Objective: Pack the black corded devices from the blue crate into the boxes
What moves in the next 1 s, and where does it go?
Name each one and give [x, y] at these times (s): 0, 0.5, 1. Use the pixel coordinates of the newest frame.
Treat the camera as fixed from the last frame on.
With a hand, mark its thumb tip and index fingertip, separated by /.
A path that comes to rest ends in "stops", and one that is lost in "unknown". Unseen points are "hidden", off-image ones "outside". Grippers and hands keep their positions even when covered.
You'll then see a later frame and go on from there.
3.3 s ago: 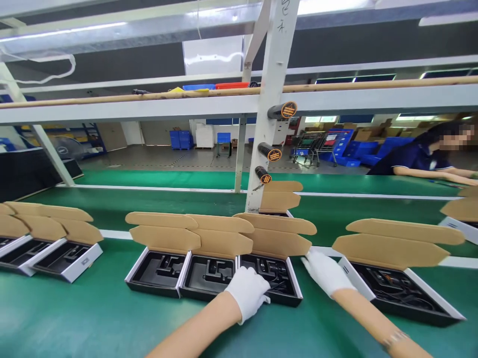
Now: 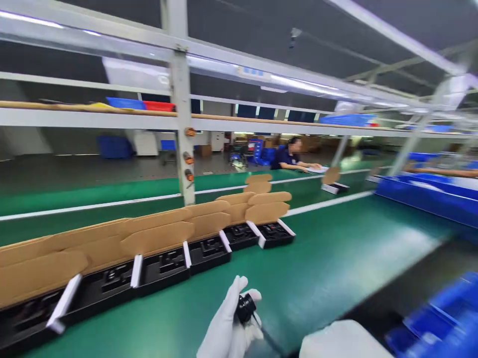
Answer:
black corded device: [246, 307] [153, 280] [168, 280]
round orange and black sticker: [190, 178] [192, 177] [167, 279]
left hand: [236, 274]/[247, 277] [151, 258]/[160, 278] [164, 248]/[177, 266]
right hand: outside [186, 177]/[194, 173] [171, 272]/[181, 269]

